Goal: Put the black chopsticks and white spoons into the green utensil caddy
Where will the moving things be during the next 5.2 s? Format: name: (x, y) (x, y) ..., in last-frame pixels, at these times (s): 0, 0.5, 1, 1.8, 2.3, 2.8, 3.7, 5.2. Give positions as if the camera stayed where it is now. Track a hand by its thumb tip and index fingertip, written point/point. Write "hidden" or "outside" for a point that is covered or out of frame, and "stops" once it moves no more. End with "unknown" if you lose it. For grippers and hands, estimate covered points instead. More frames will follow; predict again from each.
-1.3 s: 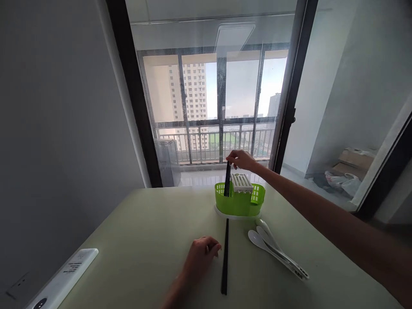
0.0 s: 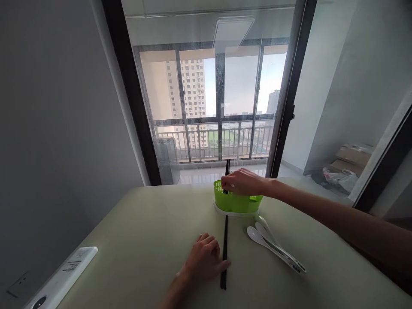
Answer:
pair of black chopsticks: (225, 250) (210, 230) (214, 232) (217, 225) (213, 218) (215, 225) (217, 224) (219, 208)
left hand: (227, 262)/(218, 260) (203, 235)/(203, 235) (205, 235)/(205, 236) (206, 230)/(205, 232) (208, 228)/(209, 232) (216, 236)/(218, 233) (217, 238)/(219, 239) (217, 243)/(218, 239)
right hand: (223, 188)/(226, 188) (233, 210)/(240, 212) (245, 211)/(250, 216) (247, 227)/(248, 231) (219, 202)/(221, 210) (213, 211)/(218, 217) (216, 205)/(225, 213) (220, 182)/(226, 188)

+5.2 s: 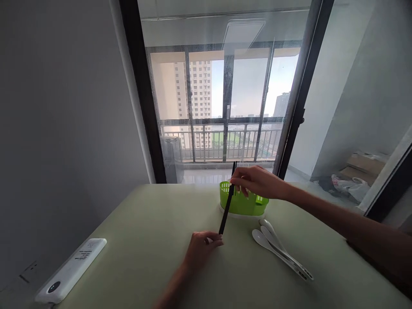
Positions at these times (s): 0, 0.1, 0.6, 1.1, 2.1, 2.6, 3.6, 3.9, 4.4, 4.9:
pair of black chopsticks: (227, 207) (228, 188) (232, 178) (231, 183) (231, 179) hidden hidden hidden hidden hidden
white spoon: (280, 245) (280, 245) (280, 245) (280, 245) (280, 245) (280, 245) (280, 245) (284, 242) (286, 240) (288, 236)
right hand: (230, 181)/(235, 188) (236, 165)/(239, 171) (233, 157)/(236, 163) (228, 167)/(232, 171) (277, 227)/(277, 228) (296, 258)/(295, 263) (288, 241)/(285, 246) (279, 238)/(279, 245) (282, 238)/(281, 245) (284, 235)/(285, 242)

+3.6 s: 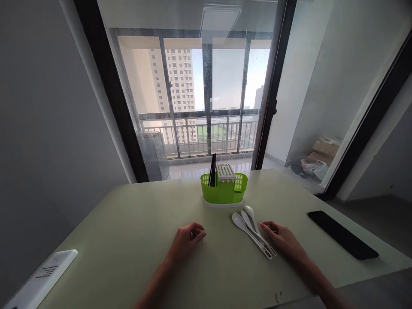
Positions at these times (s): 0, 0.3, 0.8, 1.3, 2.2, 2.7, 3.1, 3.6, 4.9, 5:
white spoon: (257, 226) (258, 226) (259, 224) (260, 221) (263, 209) (237, 227) (237, 237) (237, 220) (215, 182) (215, 182)
left hand: (205, 233)/(204, 233) (205, 233)/(204, 233) (205, 232)/(205, 233) (206, 232)/(205, 233) (206, 233)/(205, 234) (205, 230)/(208, 231) (220, 241)/(221, 228) (220, 226)/(216, 213) (219, 183)/(213, 183) (219, 183)/(213, 184)
right hand: (261, 225)/(260, 229) (255, 222)/(255, 229) (256, 223)/(256, 229) (258, 220)/(259, 225) (266, 214)/(265, 216) (246, 228)/(245, 241) (249, 237)/(249, 251) (266, 231)/(252, 225) (278, 237)/(271, 239) (278, 237)/(271, 239)

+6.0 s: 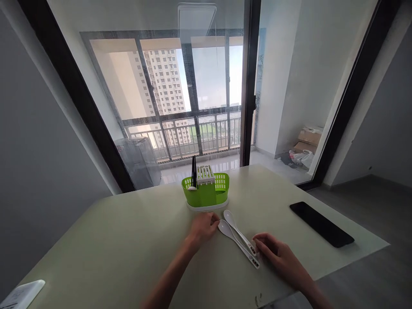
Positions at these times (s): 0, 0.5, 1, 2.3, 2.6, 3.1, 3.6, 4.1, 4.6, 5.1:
white spoon: (234, 240) (242, 255) (220, 238) (184, 186) stops
white spoon: (238, 231) (238, 231) (238, 231) (238, 231) (238, 231) (241, 233) (227, 222) (183, 169) (184, 174) (182, 181)
left hand: (219, 222)/(219, 223) (229, 238)/(222, 237) (206, 229)/(204, 235) (182, 189)/(185, 183) (194, 200)/(198, 195) (230, 218)/(228, 215) (220, 200)/(224, 200) (164, 162)/(165, 161) (176, 171)/(178, 170) (178, 181)/(183, 180)

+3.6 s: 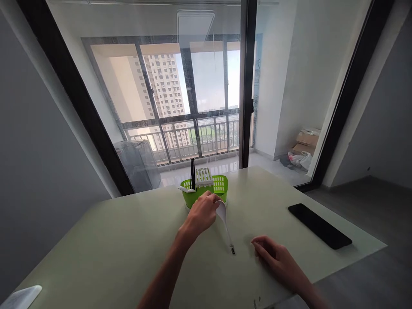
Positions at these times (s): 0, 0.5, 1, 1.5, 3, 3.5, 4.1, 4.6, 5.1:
white spoon: (225, 225) (182, 173) (182, 177) (180, 184) (178, 185) (196, 182) stops
green utensil caddy: (205, 191) (205, 191) (205, 191) (205, 191) (205, 191) (205, 191) (202, 196) (207, 193) (225, 187)
left hand: (218, 202)/(222, 203) (162, 165)/(163, 164) (175, 174)/(177, 173) (177, 183)/(181, 182) (172, 183)/(174, 181) (187, 216)/(187, 202) (186, 223)/(185, 208) (188, 224)/(186, 210) (189, 225)/(187, 213)
right hand: (255, 244)/(251, 247) (255, 244)/(252, 248) (255, 243)/(252, 246) (255, 243)/(252, 247) (254, 243)/(251, 247) (244, 235)/(241, 228) (222, 213)/(218, 197) (225, 207)/(223, 193) (240, 200)/(241, 186)

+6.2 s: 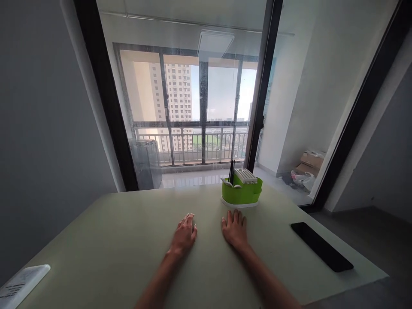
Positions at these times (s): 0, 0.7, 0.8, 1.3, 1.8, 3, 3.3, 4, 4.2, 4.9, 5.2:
left hand: (195, 226)/(195, 216) (196, 226)/(196, 215) (196, 226)/(196, 216) (196, 226)/(195, 215) (195, 226)/(196, 216) (204, 229)/(197, 218) unknown
right hand: (225, 220)/(231, 212) (222, 221)/(227, 213) (222, 221)/(227, 213) (222, 221)/(228, 213) (222, 221)/(228, 213) (222, 222)/(227, 213) (224, 227)/(225, 215) (243, 177)/(243, 171) (240, 178)/(242, 173) (235, 181)/(240, 174) (230, 181)/(237, 174)

